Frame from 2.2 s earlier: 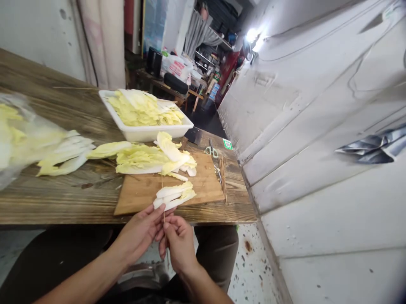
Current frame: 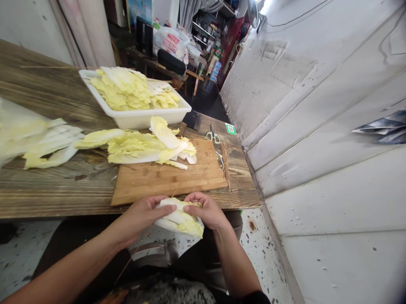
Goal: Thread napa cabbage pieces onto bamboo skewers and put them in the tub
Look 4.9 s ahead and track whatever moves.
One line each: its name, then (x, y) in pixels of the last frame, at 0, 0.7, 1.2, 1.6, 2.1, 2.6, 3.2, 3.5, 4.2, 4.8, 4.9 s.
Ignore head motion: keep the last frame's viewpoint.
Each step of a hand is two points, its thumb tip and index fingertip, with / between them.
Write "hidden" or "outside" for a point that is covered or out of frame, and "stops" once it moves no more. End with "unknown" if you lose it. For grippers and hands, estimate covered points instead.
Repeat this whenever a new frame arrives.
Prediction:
bamboo skewer with cabbage pieces: (180, 217) (180, 204) (181, 208) (181, 215) (187, 206) (183, 203) (186, 190) (189, 190) (196, 189) (210, 192) (212, 194)
narrow napa cabbage piece: (171, 154) (171, 154) (171, 154) (171, 154) (171, 154) (171, 154) (171, 154) (171, 154) (148, 159) (164, 181) (164, 181)
left hand: (181, 207)/(179, 208) (177, 203)/(172, 199) (176, 203)/(175, 198) (181, 202)/(181, 206) (184, 211)/(183, 197) (184, 199)/(183, 196) (182, 182)/(182, 185) (176, 179)/(178, 181) (145, 163)/(142, 157) (156, 177)/(146, 177) (144, 182)/(124, 195)
right hand: (182, 208)/(184, 204) (184, 214)/(178, 206) (179, 215)/(182, 210) (188, 211)/(191, 198) (192, 196)/(193, 196) (194, 191)/(196, 188) (176, 212)/(165, 217) (180, 209)/(170, 216) (188, 208)/(181, 210) (216, 217)/(207, 215) (217, 219)/(209, 214)

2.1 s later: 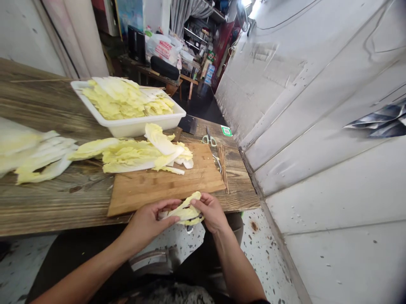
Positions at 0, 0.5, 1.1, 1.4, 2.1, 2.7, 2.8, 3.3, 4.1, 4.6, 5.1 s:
bamboo skewer with cabbage pieces: (185, 212) (180, 208) (183, 195) (186, 195) (193, 194) (207, 196) (210, 198) (193, 212) (191, 260) (196, 247) (196, 255)
narrow napa cabbage piece: (166, 160) (166, 160) (166, 160) (166, 160) (143, 167) (160, 188) (160, 188) (158, 189) (141, 234) (144, 227) (157, 231)
left hand: (182, 216)/(180, 203) (181, 205)/(181, 202) (178, 187)/(179, 191) (173, 185)/(175, 187) (140, 171)/(137, 166) (152, 184)/(142, 185) (140, 190)/(120, 204) (145, 194)/(140, 192) (120, 246)/(131, 239) (120, 251)/(140, 226) (123, 250)/(155, 226)
right hand: (189, 201)/(190, 201) (191, 196)/(194, 193) (174, 218)/(164, 224) (178, 216)/(168, 222) (186, 213)/(179, 215) (214, 221)/(205, 219) (215, 223)/(207, 218) (208, 234)/(199, 232) (221, 286)/(204, 257) (227, 277)/(203, 253) (231, 285)/(207, 260)

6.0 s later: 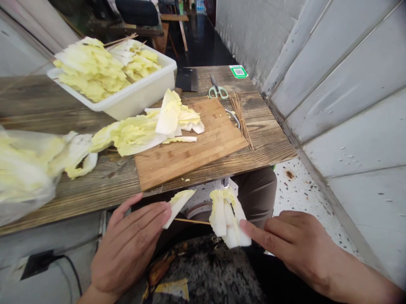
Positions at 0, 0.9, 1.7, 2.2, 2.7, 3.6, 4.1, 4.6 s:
bamboo skewer with cabbage pieces: (228, 218) (229, 223) (221, 222) (218, 228) (210, 201) (211, 148) (210, 149) (211, 143)
narrow napa cabbage piece: (178, 205) (185, 215) hidden hidden (180, 193) (201, 137) (201, 136) (205, 129)
left hand: (155, 219)/(174, 209) (156, 233)/(181, 224) unknown
right hand: (269, 246)/(239, 222) (266, 245)/(239, 226) (257, 244)/(232, 225) (251, 249)/(229, 230) (244, 220)/(227, 202) (210, 173)/(207, 174) (210, 172)/(206, 175) (202, 164)/(199, 170)

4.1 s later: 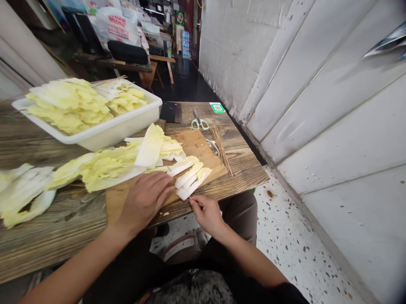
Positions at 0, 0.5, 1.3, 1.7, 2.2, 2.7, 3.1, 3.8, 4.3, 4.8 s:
bamboo skewer with cabbage pieces: (191, 177) (192, 173) (193, 174) (192, 174) (196, 172) (194, 169) (193, 166) (182, 168) (190, 155) (141, 150)
narrow napa cabbage piece: (183, 165) (187, 160) (188, 159) (188, 159) (191, 159) (190, 158) hidden hidden hidden hidden
left hand: (175, 189)/(175, 184) (187, 178)/(182, 180) (178, 182)/(179, 180) (184, 184)/(185, 184) (183, 174)/(186, 175) (192, 184)/(193, 189) (184, 180)/(187, 179) (159, 187)/(161, 183) (157, 190)/(164, 182) (148, 190)/(155, 179)
right hand: (191, 202)/(186, 206) (182, 195)/(180, 201) (183, 195)/(179, 199) (183, 196)/(180, 204) (183, 195)/(179, 200) (185, 193)/(182, 201) (186, 193)/(183, 200) (216, 186)/(208, 193) (197, 192)/(193, 195) (156, 191)/(152, 199)

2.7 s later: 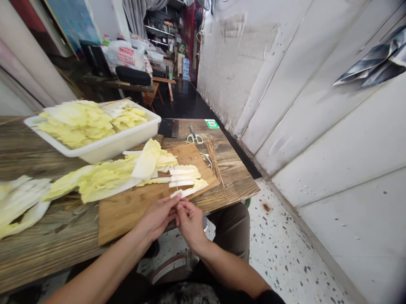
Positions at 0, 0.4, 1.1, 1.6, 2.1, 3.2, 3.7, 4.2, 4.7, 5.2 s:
bamboo skewer with cabbage pieces: (187, 181) (186, 177) (174, 178) (183, 167) (139, 163) (78, 60) (108, 71) (132, 80) (182, 157) (155, 130)
left hand: (185, 195)/(185, 200) (177, 191)/(179, 190) (153, 195)/(155, 192) (150, 199)/(158, 193) (143, 197)/(149, 189) (50, 61)/(62, 76) (87, 67)/(92, 77) (116, 75)/(94, 82) (175, 166)/(169, 167) (154, 144)/(157, 144)
right hand: (177, 204)/(174, 212) (178, 203)/(175, 211) (204, 194)/(198, 202) (187, 200)/(184, 205) (150, 200)/(145, 208) (191, 181)/(185, 182) unknown

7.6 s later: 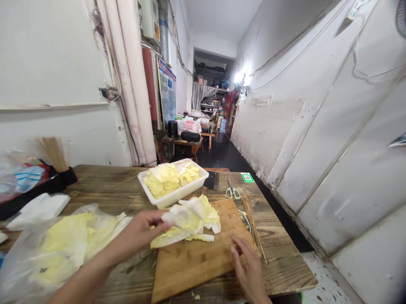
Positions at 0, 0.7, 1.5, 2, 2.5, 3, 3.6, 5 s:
bamboo skewer with cabbage pieces: (185, 215) (152, 152) (185, 171) (208, 184) (214, 190) (215, 190) (223, 186) (226, 194)
second bamboo skewer with cabbage pieces: (165, 173) (165, 173) (165, 173) (165, 173) (165, 173) (169, 162) (210, 186) (220, 198)
left hand: (176, 224)/(171, 229) (138, 152)/(143, 155) unknown
right hand: (235, 249)/(232, 239) (233, 245)/(229, 243) (189, 203)/(189, 198) (203, 210)/(204, 218) (217, 218)/(216, 228) (221, 213)/(219, 223) (211, 209)/(207, 216) (206, 235)/(209, 236)

